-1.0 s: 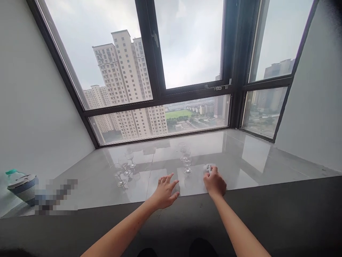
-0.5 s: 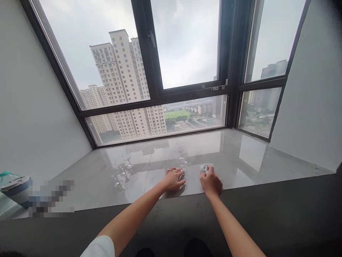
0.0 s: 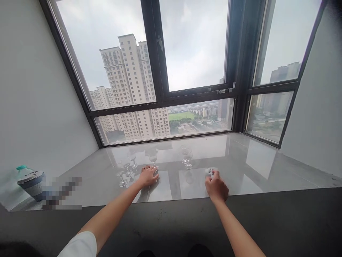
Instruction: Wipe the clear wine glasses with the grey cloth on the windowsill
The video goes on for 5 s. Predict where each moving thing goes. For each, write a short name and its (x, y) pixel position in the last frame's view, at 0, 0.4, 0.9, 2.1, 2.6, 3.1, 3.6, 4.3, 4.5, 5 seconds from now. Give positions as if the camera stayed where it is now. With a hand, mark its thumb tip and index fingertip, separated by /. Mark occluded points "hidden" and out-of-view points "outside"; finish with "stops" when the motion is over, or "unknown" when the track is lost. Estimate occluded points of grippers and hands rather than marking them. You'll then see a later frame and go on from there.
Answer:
clear wine glass: (153, 163) (143, 160) stops
clear wine glass: (188, 159) (188, 159) (188, 159) (140, 174) (143, 176) (143, 176) (143, 176) hidden hidden hidden
clear wine glass: (185, 154) (185, 154) (185, 154) (185, 154) (185, 154) (186, 159) (148, 190) (141, 192) stops
left hand: (159, 175)/(158, 169) (151, 171)/(147, 166) (186, 175)/(190, 166) (146, 178)/(143, 172) (182, 177)/(181, 168) (189, 171)/(188, 166) (152, 193)/(154, 185) (143, 190)/(144, 183) stops

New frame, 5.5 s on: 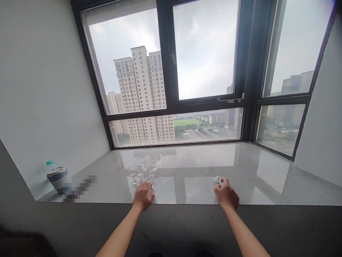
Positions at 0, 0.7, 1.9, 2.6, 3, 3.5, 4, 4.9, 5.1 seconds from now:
grey cloth: (218, 181) (219, 182) (219, 183) (219, 181) (219, 181) (217, 180) (217, 180) (194, 163) (192, 166)
clear wine glass: (151, 192) (151, 194) (152, 195) (152, 190) (149, 192) (152, 186) (182, 177) (180, 173) (181, 173)
left hand: (152, 191)/(153, 188) (153, 191)/(153, 188) (154, 191)/(153, 188) (153, 190)/(153, 188) (150, 184)/(149, 191) (152, 179)/(147, 179) (178, 175)/(179, 177) (178, 171)/(179, 171) (176, 172)/(178, 171)
right hand: (220, 185)/(222, 181) (221, 186)/(224, 182) (221, 187)/(224, 182) (220, 185)/(223, 181) (220, 184)/(221, 181) (220, 184)/(220, 180) (217, 182)/(219, 180) (193, 163)/(199, 158) (193, 165)/(197, 160)

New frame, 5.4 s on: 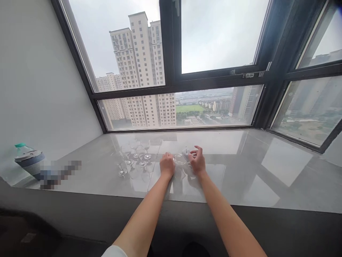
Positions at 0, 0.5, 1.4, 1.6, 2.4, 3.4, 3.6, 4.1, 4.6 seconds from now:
grey cloth: (190, 155) (184, 159) (190, 153) (188, 155) (192, 152) (183, 161) (183, 162) (187, 165) (187, 165)
clear wine glass: (179, 160) (180, 158) (182, 154) (182, 156) (177, 152) (174, 153) (177, 153) (191, 154) (203, 152)
left hand: (170, 160)/(173, 160) (170, 160)/(173, 160) (171, 159)/(173, 158) (173, 159)/(176, 158) (176, 156)/(175, 157) (174, 158)/(175, 155) (174, 158)/(174, 158) (180, 160)/(175, 150) (180, 160)/(176, 154)
right hand: (190, 155)/(194, 148) (188, 163)/(194, 155) (197, 158)/(197, 147) (192, 158)/(192, 148) (196, 155)/(200, 148) (184, 162)/(184, 152) (183, 159)/(187, 148) (188, 151)/(202, 143) (198, 150)/(214, 144)

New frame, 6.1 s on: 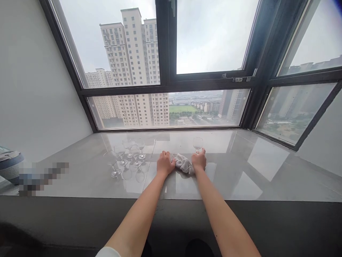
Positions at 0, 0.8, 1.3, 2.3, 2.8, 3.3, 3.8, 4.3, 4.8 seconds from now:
grey cloth: (184, 164) (175, 161) (174, 159) (174, 159) (180, 153) (176, 155) (172, 159) (173, 157) (180, 154)
clear wine glass: (139, 171) (136, 169) (143, 167) (161, 154) (162, 152) (165, 156) (167, 159) (166, 158) (164, 155)
left hand: (173, 159)/(171, 156) (140, 162)/(134, 161) (142, 160)/(143, 161) (155, 158)/(155, 158) (156, 158)/(157, 159) (159, 159)/(162, 156) (159, 160)/(163, 158) (158, 160)/(160, 159) (157, 158)/(159, 158)
right hand: (196, 155)/(202, 148) (177, 164)/(177, 155) (176, 164)/(178, 153) (179, 164)/(180, 153) (186, 156)/(188, 147) (183, 159)/(182, 149) (177, 161)/(175, 152) (179, 158)/(179, 150) (186, 154)/(190, 148)

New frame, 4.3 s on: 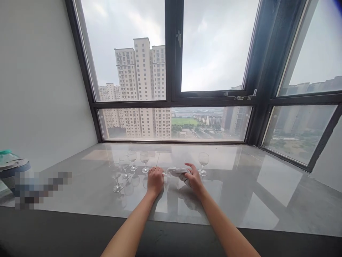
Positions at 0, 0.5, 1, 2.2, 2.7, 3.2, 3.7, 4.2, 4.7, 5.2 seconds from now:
grey cloth: (179, 173) (186, 169) (179, 174) (180, 184) (180, 184) (180, 184) (180, 184) (180, 184) (172, 182) (174, 182)
clear wine glass: (170, 173) (169, 169) (164, 163) (163, 166) (185, 168) (204, 165) (205, 165) stops
left hand: (162, 174)/(164, 174) (162, 173)/(163, 172) (159, 170)/(160, 169) (167, 172)/(166, 171) (171, 176)/(169, 165) (167, 175)/(167, 167) (166, 175)/(167, 167) (166, 175)/(166, 167) (154, 171)/(151, 164) (120, 176)/(105, 173)
right hand: (185, 174)/(185, 165) (192, 169)/(196, 164) (186, 173)/(189, 165) (175, 177)/(181, 163) (182, 170)/(193, 160) (199, 164)/(213, 161) (201, 165)/(214, 162) (201, 166)/(214, 162) (176, 183)/(175, 170) (180, 183)/(175, 172)

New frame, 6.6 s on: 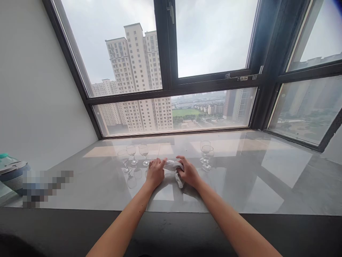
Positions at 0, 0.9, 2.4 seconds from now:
grey cloth: (176, 170) (176, 172) (179, 183)
clear wine glass: (169, 165) (171, 166) (175, 169)
left hand: (160, 169)/(166, 160) (162, 171)/(169, 161) (168, 170)/(168, 172)
right hand: (179, 169)/(176, 159) (178, 169)/(176, 157) (172, 175)/(173, 157)

